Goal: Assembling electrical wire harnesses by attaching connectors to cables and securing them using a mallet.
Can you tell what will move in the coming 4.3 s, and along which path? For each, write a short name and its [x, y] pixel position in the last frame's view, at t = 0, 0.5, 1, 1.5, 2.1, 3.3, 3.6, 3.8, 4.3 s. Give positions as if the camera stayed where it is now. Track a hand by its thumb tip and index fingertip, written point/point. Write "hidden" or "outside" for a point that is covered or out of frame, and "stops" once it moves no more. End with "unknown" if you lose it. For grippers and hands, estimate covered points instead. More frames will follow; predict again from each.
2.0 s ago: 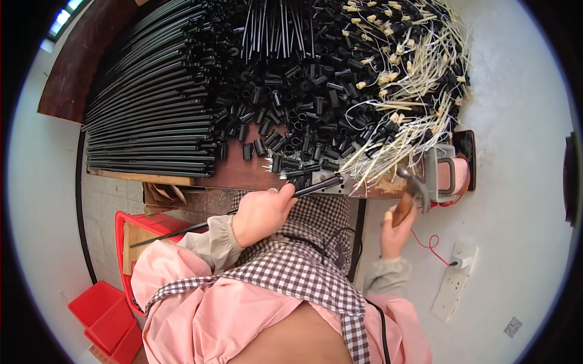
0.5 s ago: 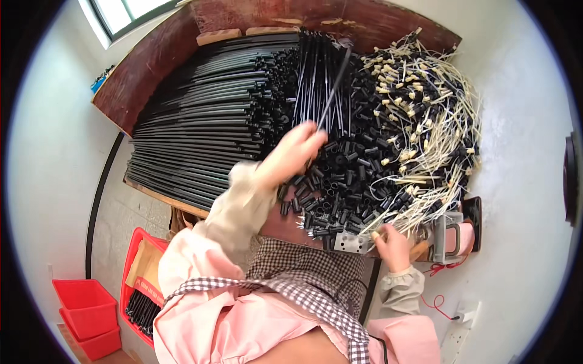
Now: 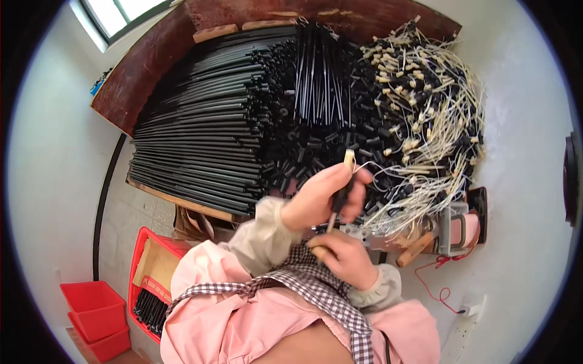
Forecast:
long black tube: hidden hidden hidden hidden [202, 149] [267, 262] [265, 273] [250, 276] [260, 277]
cream plastic insert with cord and black sleeve: [342, 197] [273, 242] [286, 251] [303, 276] [346, 240] [333, 244] [316, 268] [318, 265] [313, 259]
left hand: [357, 177]/[367, 188] [289, 241]/[301, 218] [313, 256]/[317, 247] [319, 288]/[319, 268] [216, 153]/[217, 140] [324, 254]/[336, 227] [313, 282]/[327, 267] [296, 284]/[310, 267] [308, 271]/[307, 263]
right hand: [324, 247]/[321, 236] [368, 238]/[356, 238] [333, 249]/[342, 252] [317, 264]/[317, 258] [405, 245]/[400, 231] [346, 240]/[351, 233] [325, 270]/[322, 257] [336, 261]/[338, 248] [329, 249]/[320, 243]

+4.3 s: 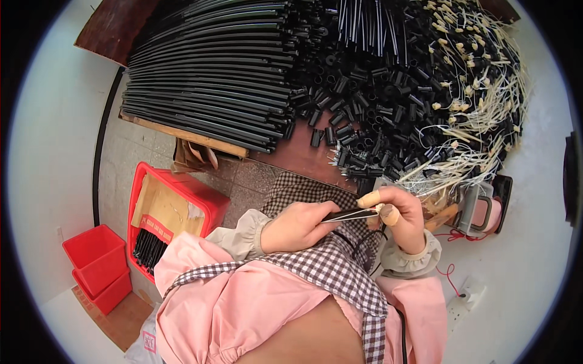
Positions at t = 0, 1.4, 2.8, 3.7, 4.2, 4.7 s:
long black tube: [278, 229] [264, 218] [290, 229] [255, 221] [287, 190] [284, 204]
cream plastic insert with cord and black sleeve: [346, 216] [317, 207] [351, 238] [296, 211] hidden hidden
short black plastic cap: hidden [352, 155] [400, 244] [324, 205] [390, 191] [394, 192]
left hand: [336, 227]/[335, 216] [292, 217]/[294, 199] [324, 244]/[307, 233] [284, 219]/[278, 218] [350, 196]/[341, 190] [356, 205]/[346, 201]
right hand: [373, 212]/[361, 201] [344, 162]/[344, 151] [381, 256]/[388, 228] [330, 158]/[335, 154] [417, 184]/[417, 180] [408, 199]/[405, 192]

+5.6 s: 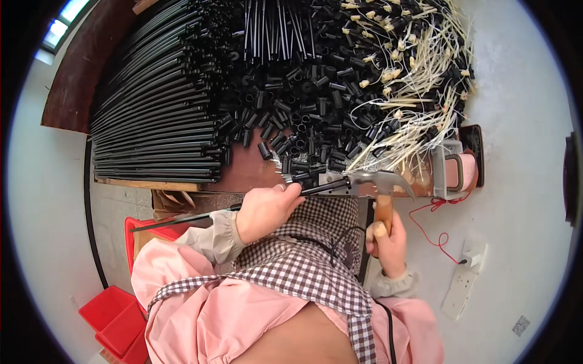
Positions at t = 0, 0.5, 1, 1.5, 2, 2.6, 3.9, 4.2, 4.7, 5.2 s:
claw hammer with wooden handle: [383, 204] [424, 205] [404, 203] stops
long black tube: [244, 209] [245, 209] [329, 139] [279, 10] hidden hidden hidden hidden hidden hidden
long black tube: hidden hidden hidden hidden hidden hidden hidden hidden [158, 136] [224, 233]
cream plastic insert with cord and black sleeve: hidden hidden hidden [386, 135] [320, 161] [261, 206] [287, 250] [266, 258] [360, 172] [343, 209]
short black plastic cap: [341, 184] [344, 187] [424, 45] outside hidden hidden hidden hidden hidden hidden
left hand: [301, 203]/[290, 199] [297, 202]/[294, 194] [245, 234]/[243, 224] [281, 57]/[274, 53] [330, 135]/[341, 132] [276, 215]/[271, 203] [304, 264]/[301, 246] [258, 213]/[259, 184] [181, 135]/[173, 122] [290, 235]/[300, 207]
right hand: [381, 230]/[394, 208] [416, 220]/[412, 207] [408, 94]/[412, 83] [369, 172]/[369, 157] [328, 192]/[326, 180] [293, 231]/[284, 212] [306, 236]/[303, 228] [298, 267]/[287, 263] [468, 219]/[452, 194] [379, 200]/[374, 190]

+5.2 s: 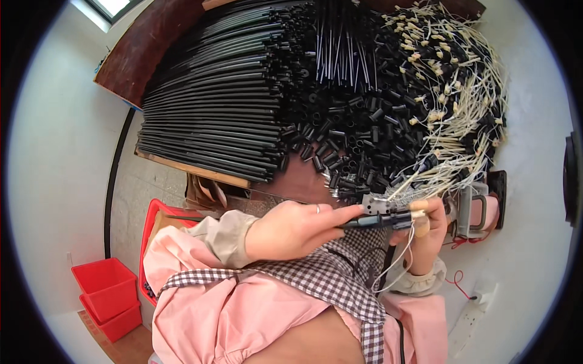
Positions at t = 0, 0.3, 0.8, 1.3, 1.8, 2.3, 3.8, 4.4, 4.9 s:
long black tube: [278, 224] [287, 241] [260, 249] [263, 229] [272, 239] [269, 245] [279, 213] [275, 221] [293, 211]
cream plastic insert with cord and black sleeve: [387, 221] [347, 228] [297, 215] [308, 209] [312, 218] [309, 236] hidden hidden hidden
short black plastic cap: hidden hidden hidden [343, 185] [333, 203] [337, 228] [384, 205] [375, 207] [382, 206]
left hand: [338, 237]/[352, 213] [348, 239]/[358, 207] [292, 236]/[288, 235] [296, 225]/[286, 222] [304, 240]/[298, 241] [303, 246]/[298, 246] [350, 213]/[338, 211] [352, 216]/[339, 213] [347, 210]/[338, 205]
right hand: [419, 217]/[415, 209] [361, 221]/[359, 206] [316, 171]/[317, 166] [345, 187]/[346, 178] [327, 193]/[331, 195] [322, 144]/[326, 140] [397, 206]/[396, 199] [391, 211]/[386, 193] [423, 242]/[444, 234]

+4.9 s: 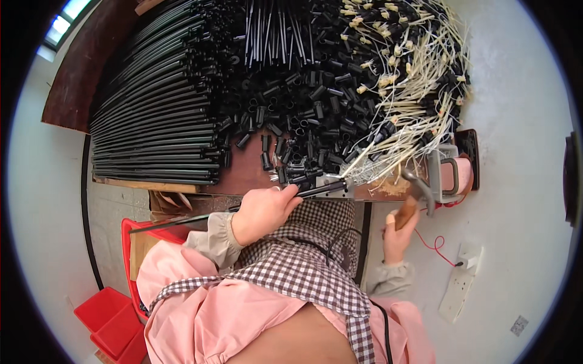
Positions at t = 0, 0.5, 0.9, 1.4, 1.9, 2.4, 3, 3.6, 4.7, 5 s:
claw hammer with wooden handle: [410, 205] [411, 202] [405, 184] stops
long black tube: [244, 209] [237, 205] [303, 211] [260, 13] hidden hidden hidden hidden hidden hidden
long black tube: hidden hidden hidden hidden hidden hidden hidden hidden [179, 182] [213, 240]
cream plastic insert with cord and black sleeve: hidden hidden hidden [382, 152] [331, 142] [236, 211] [273, 226] [268, 261] [395, 209] [340, 212]
short black plastic cap: [338, 186] [336, 184] [399, 155] outside hidden hidden hidden hidden hidden hidden
left hand: [300, 197]/[290, 194] [294, 200]/[285, 194] [278, 233]/[285, 220] [259, 76]/[256, 83] [312, 101]/[319, 98] [257, 218]/[265, 193] [287, 222]/[292, 208] [237, 218]/[238, 201] [221, 197]/[234, 160] [279, 237]/[303, 206]
right hand: [392, 214]/[414, 201] [403, 214]/[404, 204] [393, 164]/[394, 140] [376, 152]/[372, 148] [345, 185]/[339, 168] [372, 194]/[359, 205] [303, 209]/[315, 210] [299, 264]/[290, 255] [475, 260]/[474, 238] [387, 212]/[379, 199]

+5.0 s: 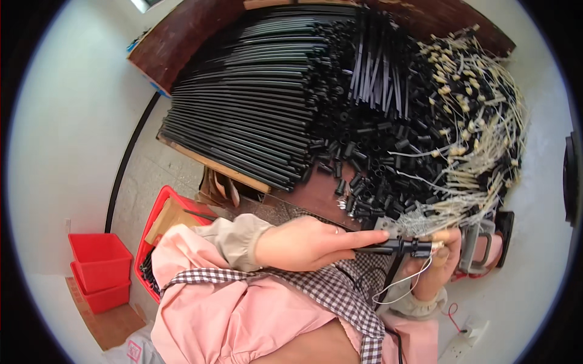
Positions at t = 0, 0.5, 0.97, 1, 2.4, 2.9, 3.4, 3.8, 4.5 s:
claw hammer with wooden handle: [447, 245] [447, 245] [447, 245] [447, 245] [447, 245] [447, 245] [447, 245] [447, 245] [444, 261]
long black tube: [287, 238] [299, 256] [302, 249] [301, 249] [314, 244] [304, 231] [299, 230] [304, 232] [308, 235]
cream plastic insert with cord and black sleeve: [403, 248] [362, 255] [351, 244] [349, 244] [359, 242] hidden hidden hidden hidden
short black plastic cap: hidden hidden hidden hidden [389, 239] [394, 229] stops
left hand: [346, 255]/[378, 234] [357, 267]/[370, 252] [330, 255]/[327, 247] [330, 254]/[326, 247] [348, 255]/[337, 250] [357, 236]/[350, 230] stops
right hand: [440, 255]/[433, 246] [390, 251]/[390, 248] [421, 230]/[420, 225] [427, 226]/[425, 220] [411, 224]/[413, 216] [424, 222]/[425, 219] [402, 230]/[401, 227] [424, 235]/[427, 228] [434, 266]/[449, 253]

